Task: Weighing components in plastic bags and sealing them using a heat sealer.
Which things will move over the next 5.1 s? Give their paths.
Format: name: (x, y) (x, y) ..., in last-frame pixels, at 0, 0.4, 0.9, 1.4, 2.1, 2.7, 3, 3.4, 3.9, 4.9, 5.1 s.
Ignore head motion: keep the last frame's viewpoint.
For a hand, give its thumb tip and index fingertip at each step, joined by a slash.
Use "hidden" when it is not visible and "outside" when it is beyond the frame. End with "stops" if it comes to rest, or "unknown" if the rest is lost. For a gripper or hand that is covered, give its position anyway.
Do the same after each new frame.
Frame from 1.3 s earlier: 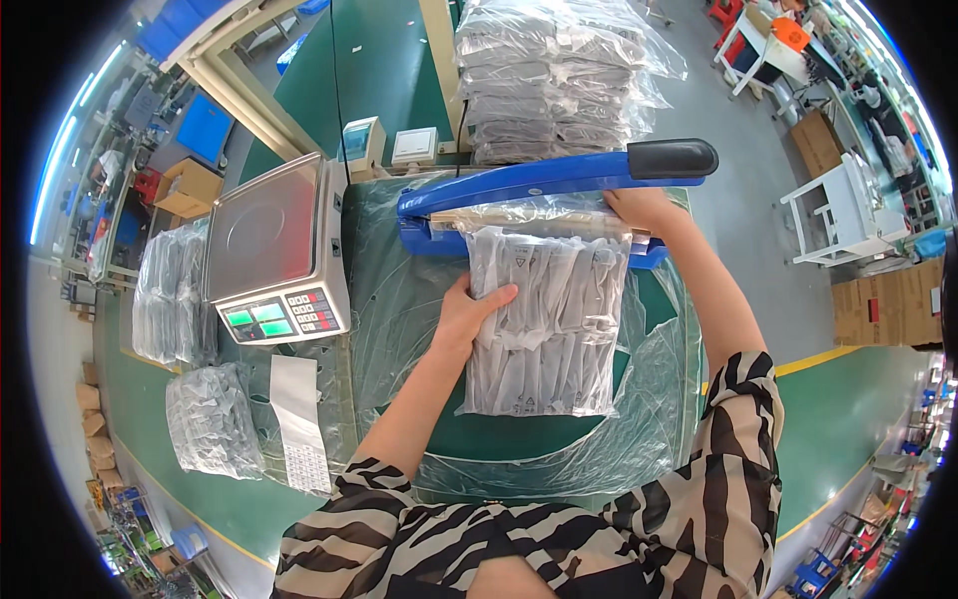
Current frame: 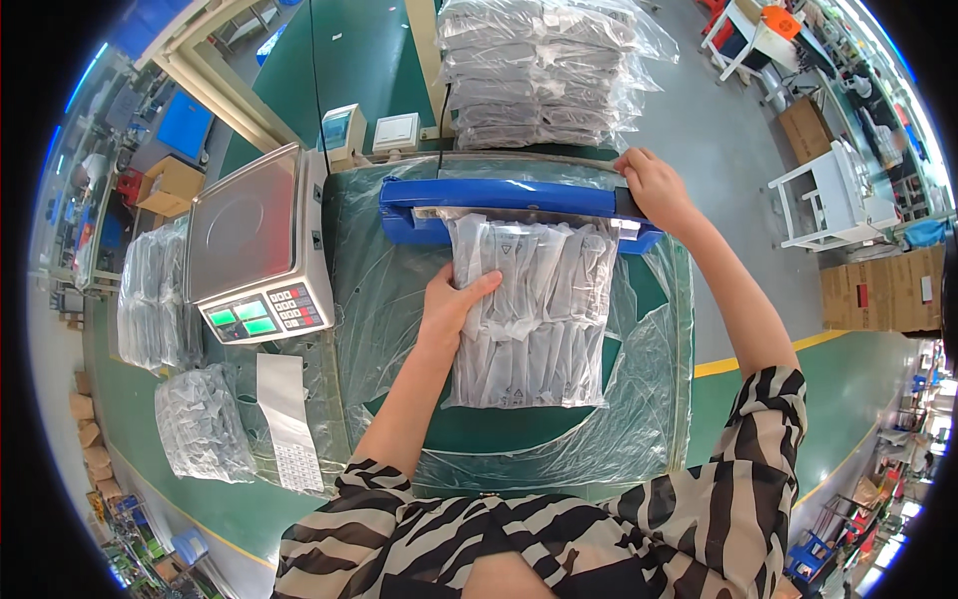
clear plastic bag of wrapped components: (530, 311) (532, 314) (527, 311) (543, 325) (281, 381) (135, 279) (156, 267) (155, 286) (144, 288) stops
blue heat sealer arm with black handle: (516, 195) (515, 198) (538, 167) (521, 156) stops
white sheet of sticker labels: (287, 422) (287, 422) (287, 422) (287, 422) (287, 422) (287, 422) (287, 422) (287, 422) (276, 431) (251, 470) (240, 470)
left hand: (498, 280)/(479, 262) (494, 279)/(478, 263) (496, 278)/(477, 261) (509, 299)/(488, 279) (198, 383)/(216, 342) (91, 269)/(107, 260) (113, 251)/(119, 248) (126, 287)/(123, 252) (227, 471)/(225, 445) (292, 440)/(307, 436) (286, 437)/(303, 437)
right hand: (630, 168)/(624, 169) (630, 168)/(624, 167) (674, 155)/(656, 152) (595, 299)/(600, 282) (273, 374)/(291, 328) (115, 252)/(138, 239) (132, 246)/(158, 240) (131, 252)/(163, 236) (316, 400)/(335, 396) (310, 449)/(300, 441) (305, 452)/(295, 445)

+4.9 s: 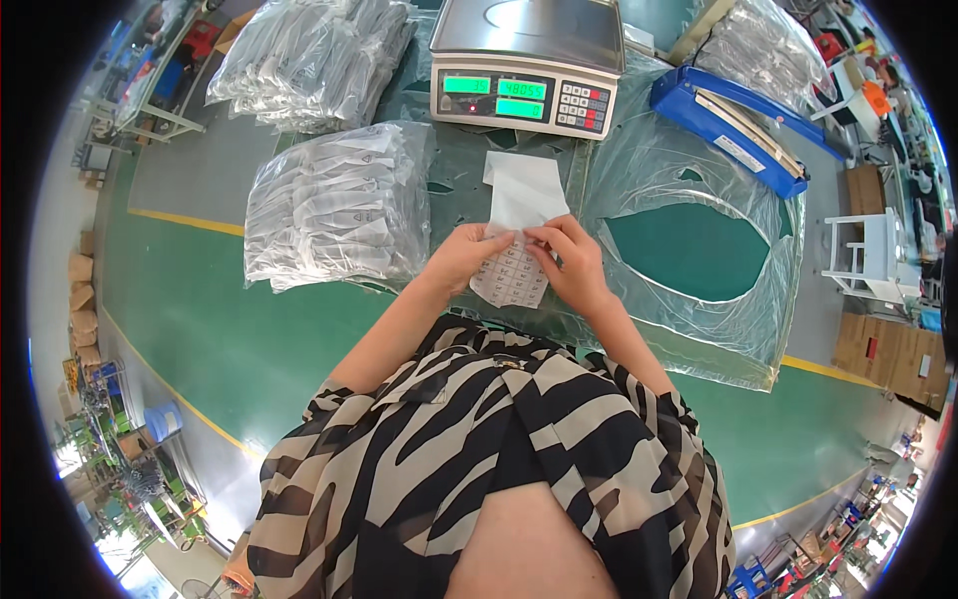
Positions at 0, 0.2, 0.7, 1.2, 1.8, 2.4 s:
white sheet of sticker labels: (518, 229) (516, 221) (495, 230) (505, 235) (293, 182) (293, 182)
left hand: (510, 236)/(519, 239) (506, 230)/(519, 238) (499, 231)/(513, 239) (510, 242)/(501, 220) (315, 269)/(323, 239) (247, 216)/(248, 208)
right hand: (534, 249)/(534, 234) (531, 250)/(533, 234) (523, 252)/(530, 242) (418, 41)/(424, 41) (305, 4)/outside (443, 184)/(453, 174)

